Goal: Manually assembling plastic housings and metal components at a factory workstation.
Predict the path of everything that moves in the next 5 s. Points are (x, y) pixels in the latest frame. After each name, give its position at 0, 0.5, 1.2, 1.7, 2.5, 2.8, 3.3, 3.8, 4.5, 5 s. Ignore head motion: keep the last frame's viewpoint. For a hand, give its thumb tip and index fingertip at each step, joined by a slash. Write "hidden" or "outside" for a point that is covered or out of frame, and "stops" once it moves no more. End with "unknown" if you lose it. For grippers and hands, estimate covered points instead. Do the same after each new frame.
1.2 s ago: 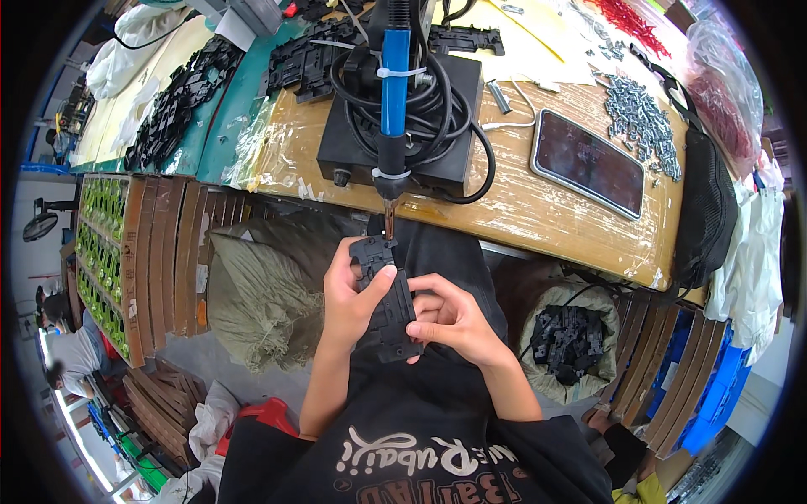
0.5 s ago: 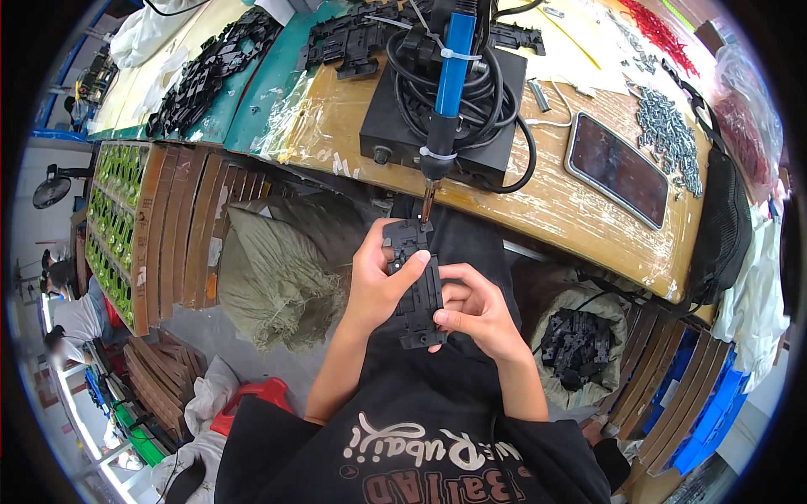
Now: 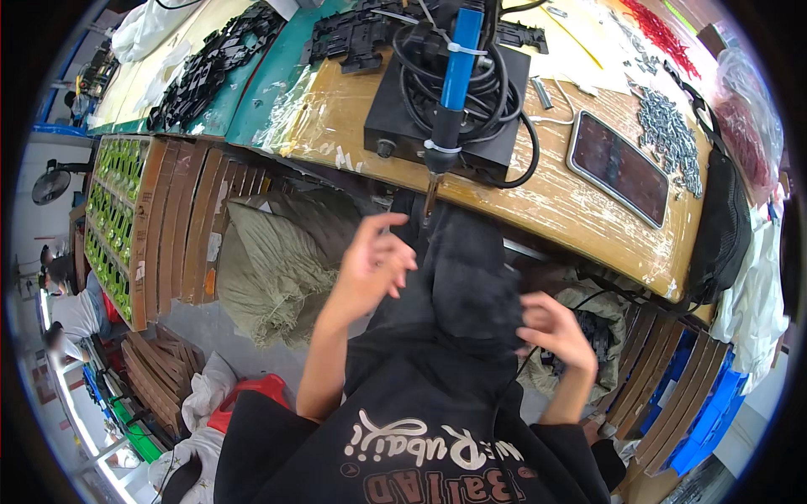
black plastic housing: (487, 315) (577, 364) hidden hidden hidden hidden hidden hidden hidden hidden
black plastic housing: hidden hidden (295, 37) (259, 78) (344, 279) (419, 318) (447, 316) (469, 306) (490, 321) (469, 308)
small silver metal pin: hidden hidden hidden hidden hidden (671, 251) (622, 267) (550, 286) (538, 296) (522, 296)
left hand: (405, 252)/(400, 221) (318, 54)/(313, 33) (264, 54)/(259, 46) (225, 101)/(230, 84) (361, 315)/(362, 266) (434, 353)/(433, 314) (462, 354)/(473, 331) (486, 343)/(477, 297) (480, 347)/(485, 295) (479, 340)/(478, 315)
right hand: (524, 339)/(523, 308) (585, 374)/(595, 363) (682, 204)/(681, 194) (681, 223)/(679, 195) (662, 237)/(668, 224) (660, 235)/(666, 230) (665, 242)/(670, 247) (552, 295)/(554, 274) (532, 304)/(534, 284) (522, 300)/(528, 291)

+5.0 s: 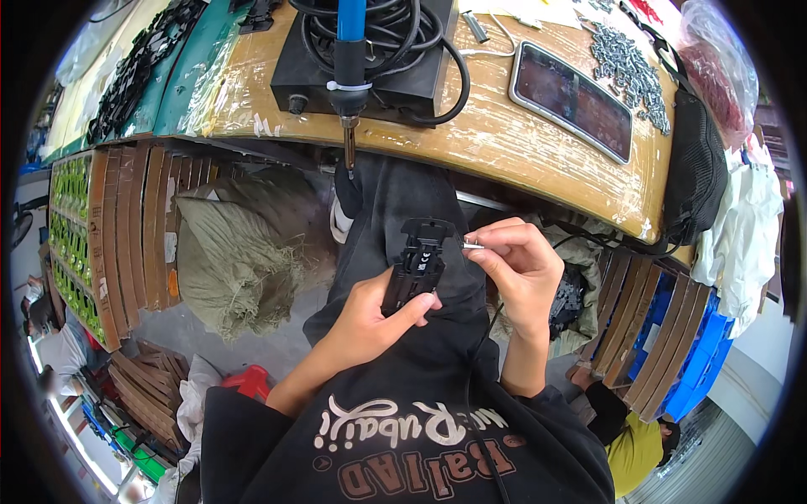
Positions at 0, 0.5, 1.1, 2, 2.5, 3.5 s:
black plastic housing: (417, 266) (428, 282) (427, 290) (422, 288) (412, 294) (357, 265)
small silver metal pin: (473, 246) (463, 252) (463, 263) (457, 261) (449, 267) (350, 200)
left hand: (432, 300)/(429, 272) (433, 304)/(429, 269) (430, 311)/(430, 275) (426, 305)/(429, 268) (416, 311)/(421, 273) (365, 246)/(360, 213)
right hand: (475, 251)/(479, 239) (469, 257)/(475, 246) (470, 266)/(480, 260) (465, 264)/(476, 256) (458, 274)/(456, 254) (401, 259)/(393, 232)

